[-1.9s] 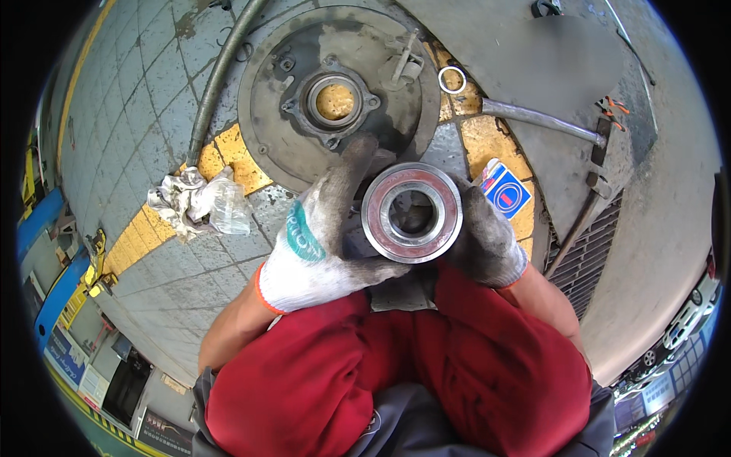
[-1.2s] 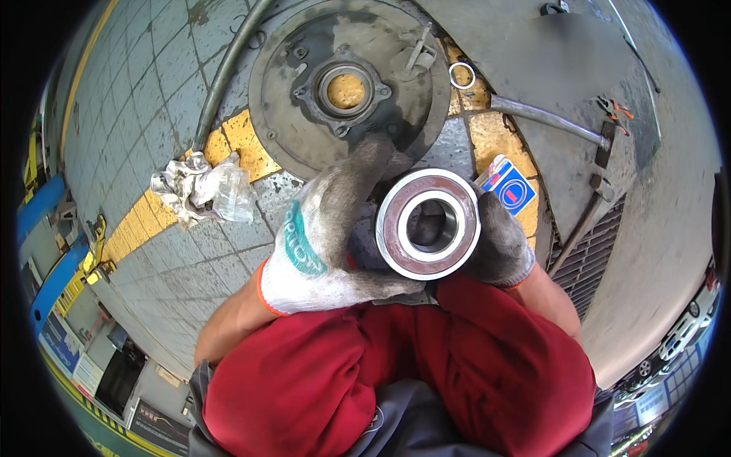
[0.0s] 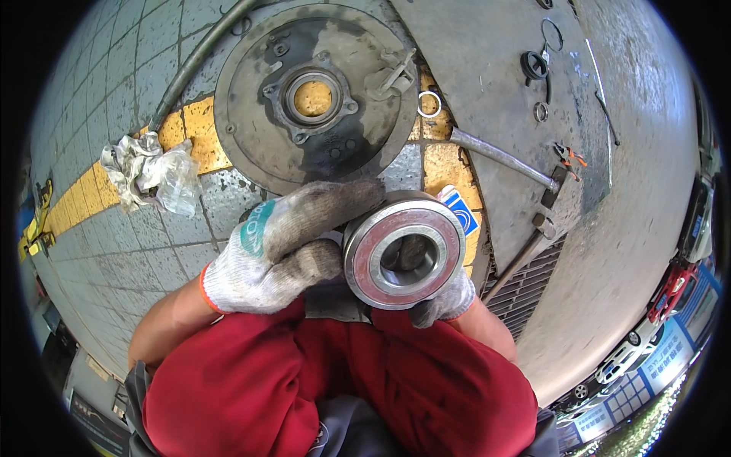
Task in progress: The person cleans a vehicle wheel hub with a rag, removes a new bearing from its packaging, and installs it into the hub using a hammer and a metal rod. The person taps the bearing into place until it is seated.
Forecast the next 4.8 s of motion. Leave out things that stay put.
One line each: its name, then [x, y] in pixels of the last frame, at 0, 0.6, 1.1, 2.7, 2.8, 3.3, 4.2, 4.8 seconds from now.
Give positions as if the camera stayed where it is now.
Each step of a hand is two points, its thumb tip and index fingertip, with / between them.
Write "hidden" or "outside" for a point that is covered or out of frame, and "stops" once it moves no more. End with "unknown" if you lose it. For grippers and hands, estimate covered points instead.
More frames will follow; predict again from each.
steel bearing with red seal: [404, 252] [403, 255] [402, 254] [401, 253] [402, 253] [400, 241] [390, 229] [393, 228]
right hand: [392, 296]/[379, 219] [391, 309]/[375, 226] [388, 305]/[376, 224] [392, 331]/[373, 226] [393, 333]/[373, 225] [392, 320]/[379, 216] [394, 298]/[379, 201] [397, 293]/[378, 205]

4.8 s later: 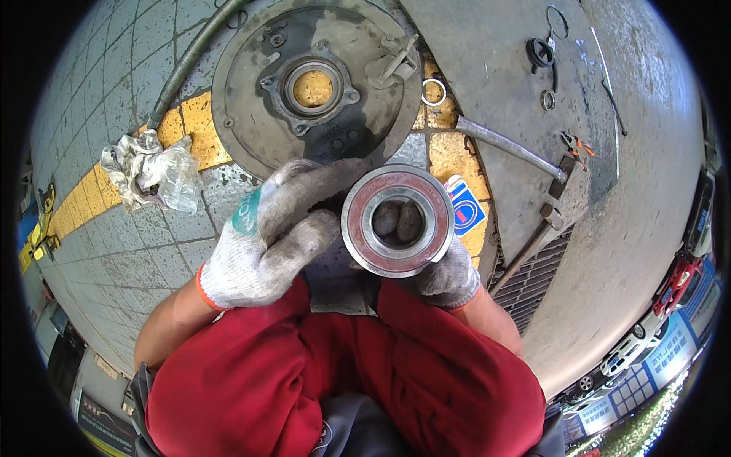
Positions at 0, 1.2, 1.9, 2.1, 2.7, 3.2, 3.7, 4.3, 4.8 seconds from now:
steel bearing with red seal: [397, 221] [312, 239] [323, 211] [346, 240] [336, 199] [301, 155] [302, 87] [307, 90] [307, 92]
left hand: [326, 229]/[351, 165] [241, 185]/[335, 189] [340, 275]/[330, 168] [346, 285]/[358, 191] [343, 231]/[338, 163] [299, 182]/[317, 121] [229, 127]/[242, 109] [236, 113]/[245, 89] [247, 114]/[247, 89]
right hand: [402, 288]/[382, 197] [347, 300]/[371, 191] [335, 280]/[324, 231] [364, 277]/[325, 226] [360, 261]/[322, 215] [322, 228]/[313, 121] [321, 123]/[308, 42] [326, 127]/[315, 52] [332, 128]/[314, 56]

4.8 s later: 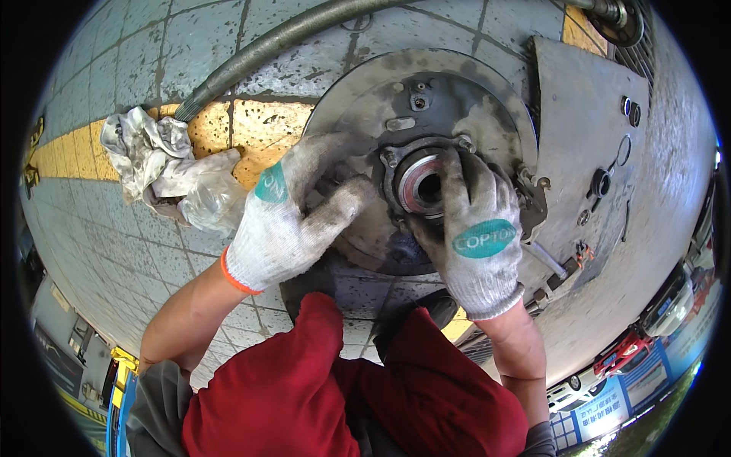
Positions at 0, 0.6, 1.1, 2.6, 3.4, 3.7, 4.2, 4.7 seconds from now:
steel bearing with red seal: [427, 185] [434, 185] [417, 167] [449, 236] [436, 178] stops
sledgehammer with brown wooden handle: [533, 304] [533, 304] [502, 321] [465, 270] [467, 202] [506, 215] [477, 293] [487, 254]
left hand: [358, 194]/[357, 145] [391, 228]/[416, 155] [390, 190]/[403, 123] [454, 245]/[470, 142] [413, 249]/[428, 208] [412, 247]/[428, 208] [392, 232]/[405, 196] [389, 229]/[404, 193]
right hand: [427, 219]/[451, 145] [480, 276]/[532, 243] [523, 303]/[529, 310] [482, 291]/[441, 294] [458, 228]/[487, 171] [480, 246]/[515, 190] [454, 296]/[459, 284] [462, 282]/[472, 267]

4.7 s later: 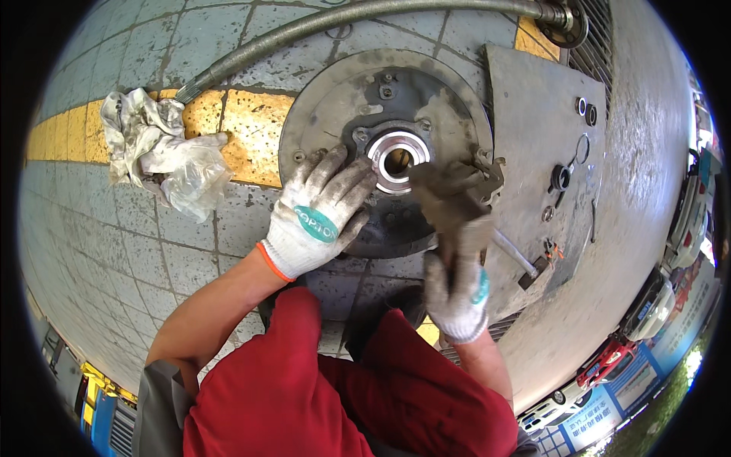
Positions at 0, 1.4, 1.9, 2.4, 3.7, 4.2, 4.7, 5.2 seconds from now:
sledgehammer with brown wooden handle: [451, 228] [454, 196] [446, 207] [421, 219] [452, 172] [554, 236] [456, 195] [562, 264]
left hand: [358, 215]/[371, 177] [355, 216]/[371, 177] [354, 214]/[370, 173] [322, 156]/[284, 116] [369, 205]/[375, 165] [377, 210]/[387, 189] stops
right hand: [430, 259]/[438, 243] [440, 216]/[451, 193] [427, 230]/[443, 203] [411, 246]/[423, 229] [443, 195]/[455, 163] [473, 248]/[494, 196] [444, 213]/[458, 183] [485, 263]/[507, 232]

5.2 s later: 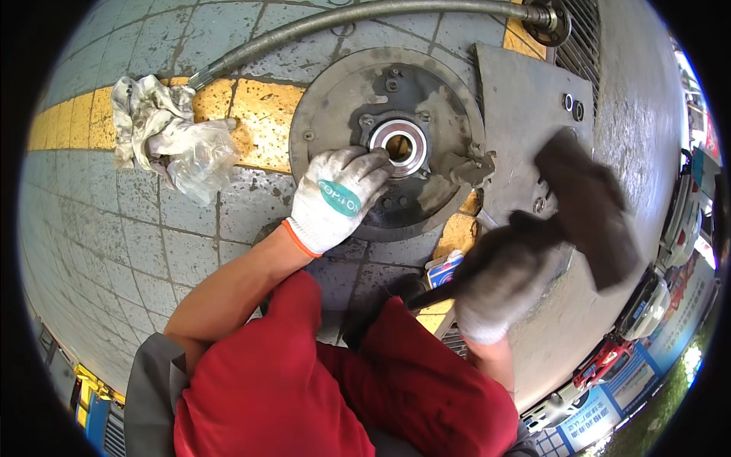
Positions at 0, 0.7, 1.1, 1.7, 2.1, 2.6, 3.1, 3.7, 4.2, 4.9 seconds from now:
sledgehammer with brown wooden handle: [554, 228] [463, 201] [428, 214] [441, 168] [443, 173] [453, 183] [431, 157] [421, 168] [505, 243] [430, 206]
left hand: [378, 190]/[387, 170] [373, 188]/[379, 166] [373, 185]/[376, 165] [376, 189]/[378, 170] [373, 192]/[377, 168] [317, 176]/[316, 160] [329, 131]/[296, 103] [331, 131]/[298, 106] [331, 129]/[299, 105] [335, 126]/[301, 99]
right hand: [481, 230]/[500, 203] [448, 227]/[453, 209] [415, 230]/[428, 206] [421, 181]/[440, 180] [429, 193]/[440, 191] [441, 205]/[457, 176] [430, 183]/[450, 140] [412, 188]/[436, 148] [451, 264]/[457, 242] [416, 222]/[436, 193]

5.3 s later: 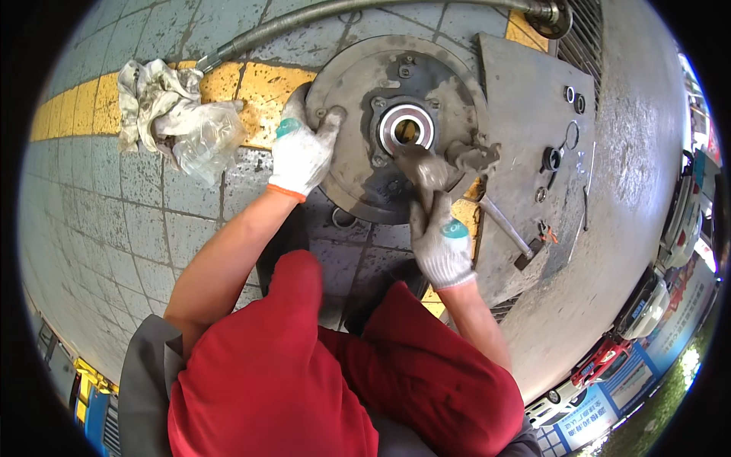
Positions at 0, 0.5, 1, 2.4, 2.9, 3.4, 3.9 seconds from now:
steel bearing with red seal: [407, 130] [407, 130] [406, 129] [477, 161] stops
sledgehammer with brown wooden handle: [426, 197] [454, 160] [516, 186] [382, 38] [259, 79] [296, 100] [331, 122]
sledgehammer with silver metal handle: [512, 233] [512, 233] [512, 233] [502, 223] [465, 196] [498, 212] [483, 227]
left hand: [336, 113]/[306, 89] [352, 125]/[326, 82] [381, 167]/[396, 139] [362, 132]/[350, 125] [235, 165]/[226, 143] [265, 126]/[256, 109] [300, 166]/[288, 152]
right hand: [420, 215]/[433, 203] [441, 180]/[450, 165] [456, 194]/[467, 174] [529, 244]/[524, 236] [513, 237]/[498, 237] [518, 228]/[504, 233] [520, 238]/[509, 242]

